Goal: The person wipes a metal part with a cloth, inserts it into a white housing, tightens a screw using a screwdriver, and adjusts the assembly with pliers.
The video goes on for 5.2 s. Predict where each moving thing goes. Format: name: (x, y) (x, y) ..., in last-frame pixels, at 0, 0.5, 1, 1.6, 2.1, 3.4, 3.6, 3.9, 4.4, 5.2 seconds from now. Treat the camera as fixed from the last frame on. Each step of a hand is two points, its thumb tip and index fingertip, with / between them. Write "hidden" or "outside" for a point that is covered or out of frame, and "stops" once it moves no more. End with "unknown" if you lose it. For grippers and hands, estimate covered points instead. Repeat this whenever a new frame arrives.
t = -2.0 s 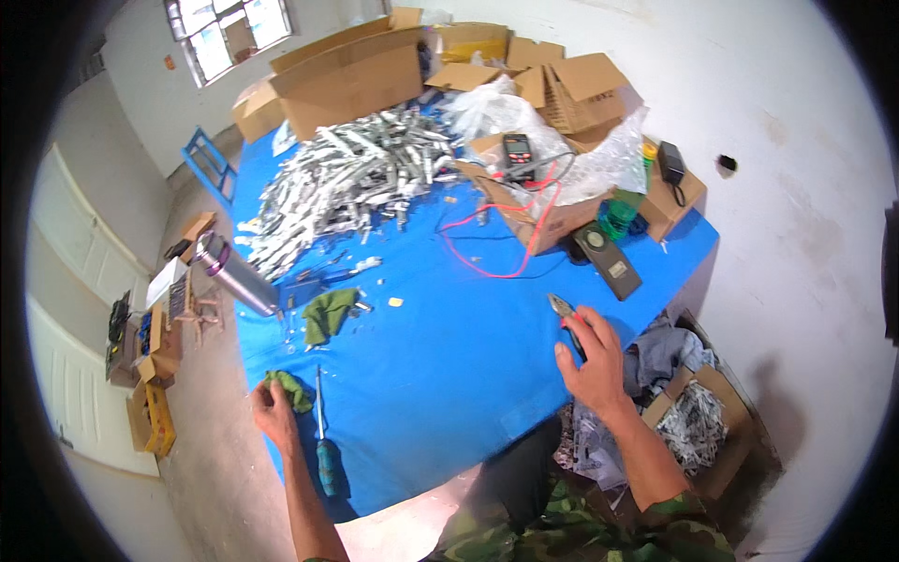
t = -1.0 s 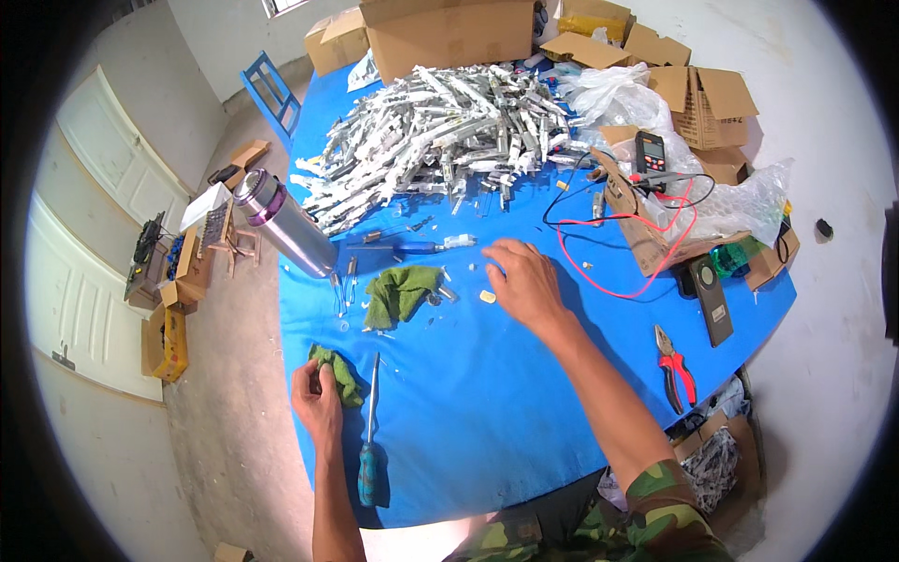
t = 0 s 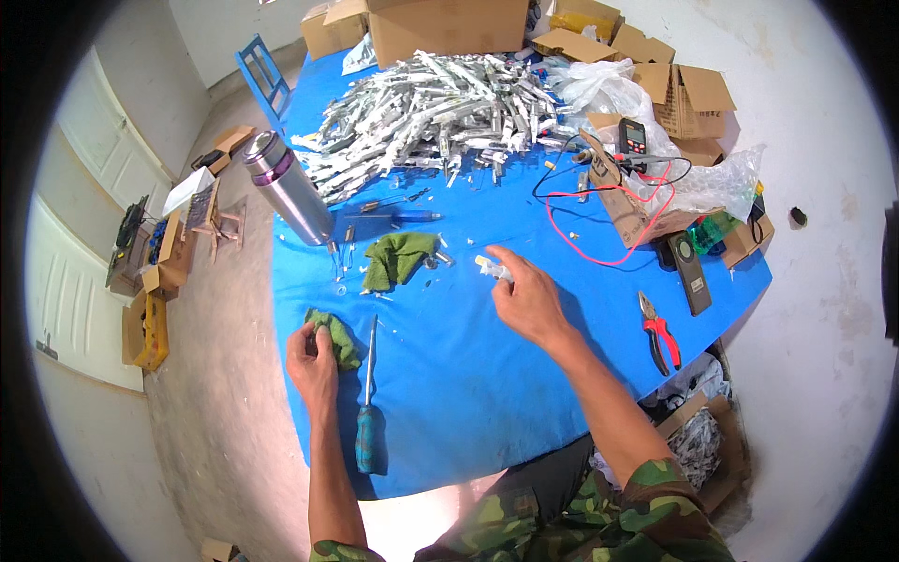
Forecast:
small white plastic fragment: (496, 271) (440, 256) (443, 264) (444, 278) (478, 284) hidden hidden hidden hidden hidden
left hand: (321, 330)/(315, 327) (326, 332)/(319, 328) (326, 331)/(319, 326) (324, 329)/(318, 324) (324, 328)/(318, 323) (285, 306)/(279, 299) (289, 302)/(282, 297) (287, 314)/(284, 309) (308, 325)/(305, 322) (309, 329)/(308, 327)
right hand: (503, 282)/(492, 253) (428, 273)/(443, 248) (441, 276)/(448, 260) (449, 289)/(453, 277) (471, 294)/(472, 280) (701, 476)/(690, 479) (656, 475)/(652, 477) (604, 457)/(605, 456) (641, 426)/(641, 420) (572, 364)/(573, 350)

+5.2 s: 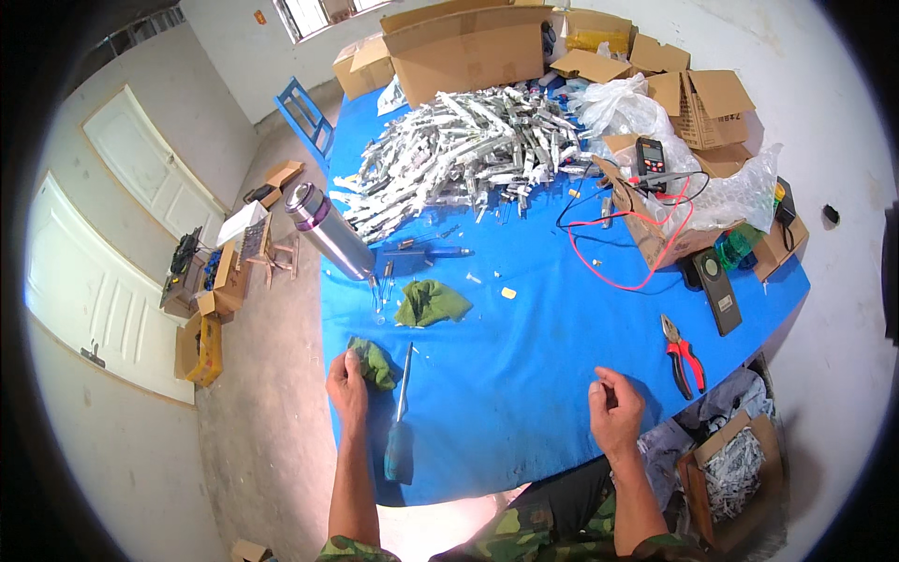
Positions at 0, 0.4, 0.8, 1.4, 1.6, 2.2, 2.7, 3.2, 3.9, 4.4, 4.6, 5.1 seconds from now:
long white housing with metal shaft: hidden hidden hidden (420, 201) (410, 230) (550, 395) (565, 462) (551, 486) (583, 461) (596, 471) (600, 475) (607, 471)
white plastic end cap: hidden hidden hidden hidden hidden hidden hidden hidden (539, 501) (522, 477) (527, 473) (522, 460)
left hand: (352, 354)/(353, 353) (378, 323)/(367, 315) (422, 218)/(405, 208) (410, 216)/(402, 213) (391, 254)/(388, 251) (499, 420)/(503, 410) (509, 477)/(511, 464) (532, 503)/(523, 477) (549, 510)/(526, 502) (521, 483)/(515, 466) (522, 482)/(521, 464) (511, 471)/(516, 453)
right hand: (594, 387)/(595, 374) (590, 392)/(592, 381) (590, 394)/(591, 385) (588, 394)/(589, 386) (588, 389)/(588, 381) (599, 385)/(603, 373) (577, 468)/(598, 447) (562, 496)/(569, 478) (574, 470)/(588, 452) (578, 484)/(588, 457) (585, 488)/(591, 461) (600, 484)/(611, 461)

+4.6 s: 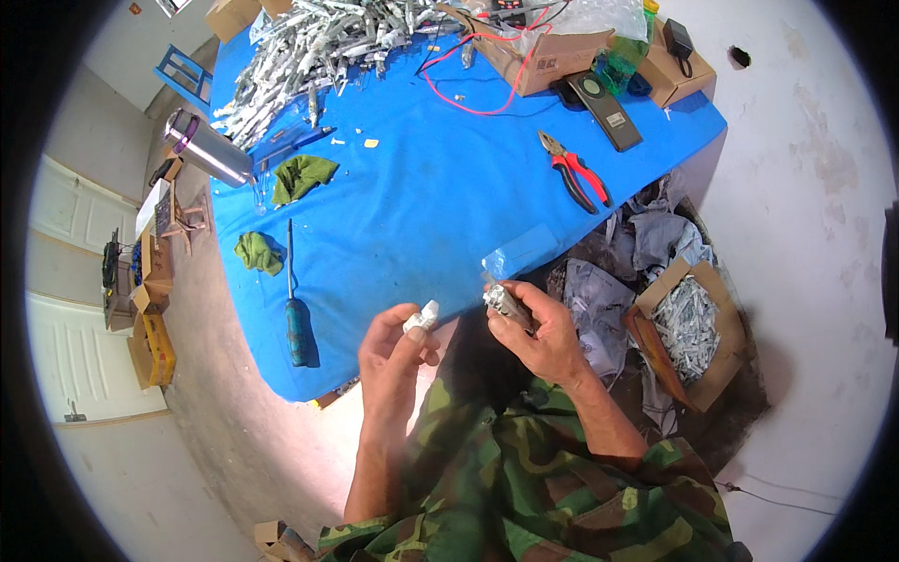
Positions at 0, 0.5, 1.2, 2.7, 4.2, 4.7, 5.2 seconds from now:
small green cloth: (258, 253) (258, 253) (258, 253) (254, 252) (460, 293) (421, 276) (435, 283)
long white housing with metal shaft: (507, 306) (515, 302) (538, 296) (470, 295) (473, 328) (448, 311) (457, 318)
white plastic end cap: (421, 318) (415, 305) (307, 258) hidden hidden hidden hidden
left hand: (417, 328)/(414, 309) (403, 317)/(408, 299) (299, 272)/(310, 254) (262, 260)/(247, 255) (448, 327)/(449, 305) (415, 302)/(410, 284) (430, 314)/(426, 296)
right hand: (492, 324)/(493, 293) (511, 319)/(517, 291) (535, 314)/(535, 279) (480, 311)/(475, 289) (464, 332)/(468, 309) stops

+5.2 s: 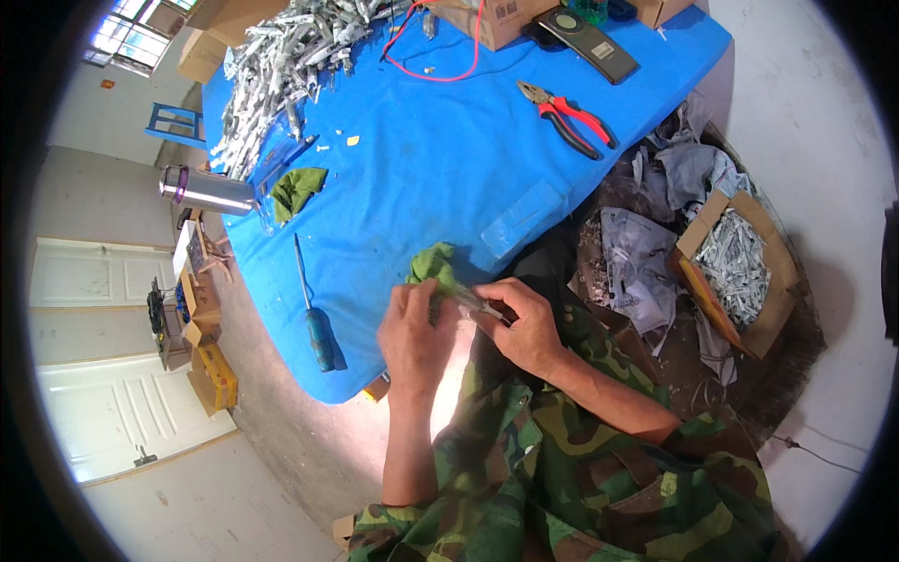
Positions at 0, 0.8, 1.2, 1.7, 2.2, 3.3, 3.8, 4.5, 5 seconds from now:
small green cloth: (433, 270) (449, 277) (418, 280) (445, 273) (455, 280) (454, 286) (399, 275) (409, 273) (442, 281)
long white housing with metal shaft: (471, 299) (475, 303) (461, 297) (468, 299) (455, 299) (434, 297) (444, 296) stops
left hand: (441, 300)/(432, 283) (459, 313)/(452, 296) (405, 298)/(394, 285) (435, 300)/(427, 287) (459, 316)/(451, 297) (465, 322)/(459, 306) (394, 297)/(383, 285) (409, 296)/(398, 286) (447, 314)/(438, 302)

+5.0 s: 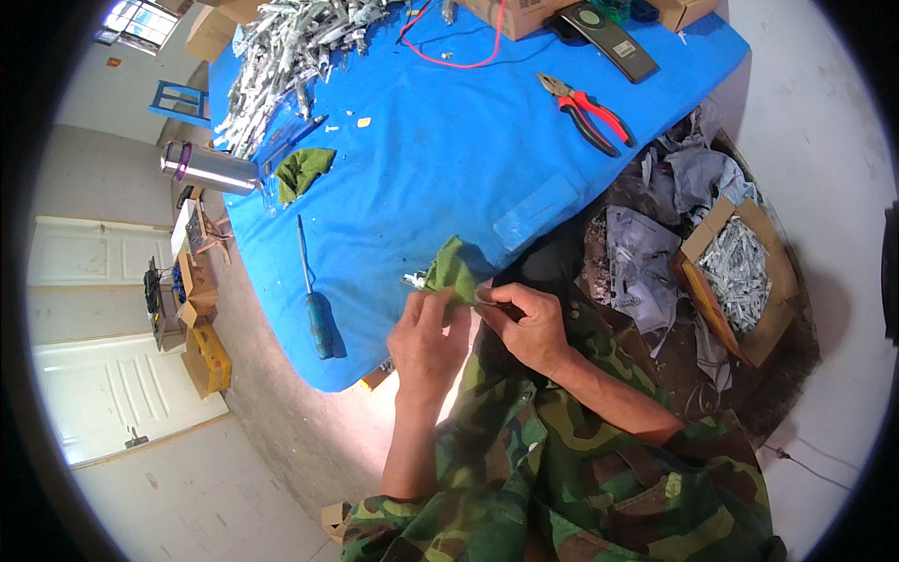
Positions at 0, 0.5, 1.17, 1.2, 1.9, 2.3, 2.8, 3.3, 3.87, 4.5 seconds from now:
small green cloth: (451, 270) (409, 264) (428, 267) (429, 267) (445, 264) (428, 266) (442, 264) (428, 261) (426, 260) (421, 269)
long white housing with metal shaft: (449, 289) (452, 291) (458, 298) (459, 298) (465, 301) (459, 296) (466, 303) (457, 296) stops
left hand: (453, 304)/(446, 292) (413, 297)/(403, 287) (431, 301)/(421, 289) (434, 303)/(425, 290) (447, 297)/(445, 281) (432, 292)/(421, 274) (450, 301)/(452, 292) (431, 285)/(427, 276) (431, 286)/(424, 278) (431, 301)/(424, 291)

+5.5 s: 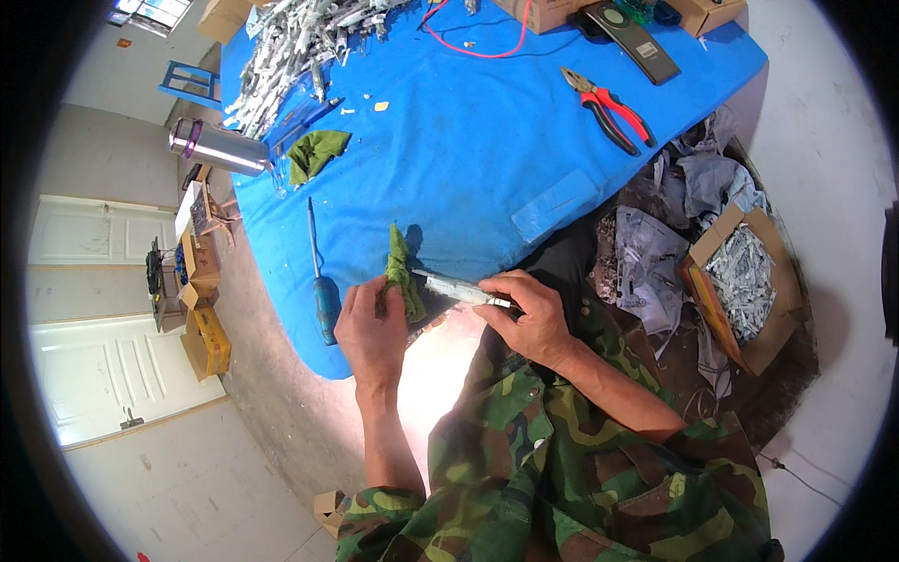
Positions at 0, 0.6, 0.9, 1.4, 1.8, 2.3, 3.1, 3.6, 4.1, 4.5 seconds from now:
small green cloth: (400, 274) (408, 263) (373, 243) (388, 255) stops
long white housing with metal shaft: (458, 289) (463, 287) (477, 273) (484, 290) (485, 301) (488, 301) (510, 293) (515, 293) (504, 296) (496, 299)
left hand: (394, 290)/(388, 280) (403, 278)/(394, 268) (370, 262)/(349, 245) (473, 294)/(446, 271) (480, 315)/(466, 288) (480, 311)/(472, 288) (403, 301)/(400, 292) (388, 296)/(387, 289) (418, 298)/(415, 291) (430, 299)/(427, 294)
right hand: (482, 308)/(487, 283) (486, 305)/(489, 281) (499, 300)/(503, 276) (499, 324)/(509, 291) (494, 322)/(488, 296) (499, 319)/(487, 297) (531, 291)/(494, 296) (534, 287)/(495, 289) (515, 310)/(495, 282) (505, 324)/(496, 283)

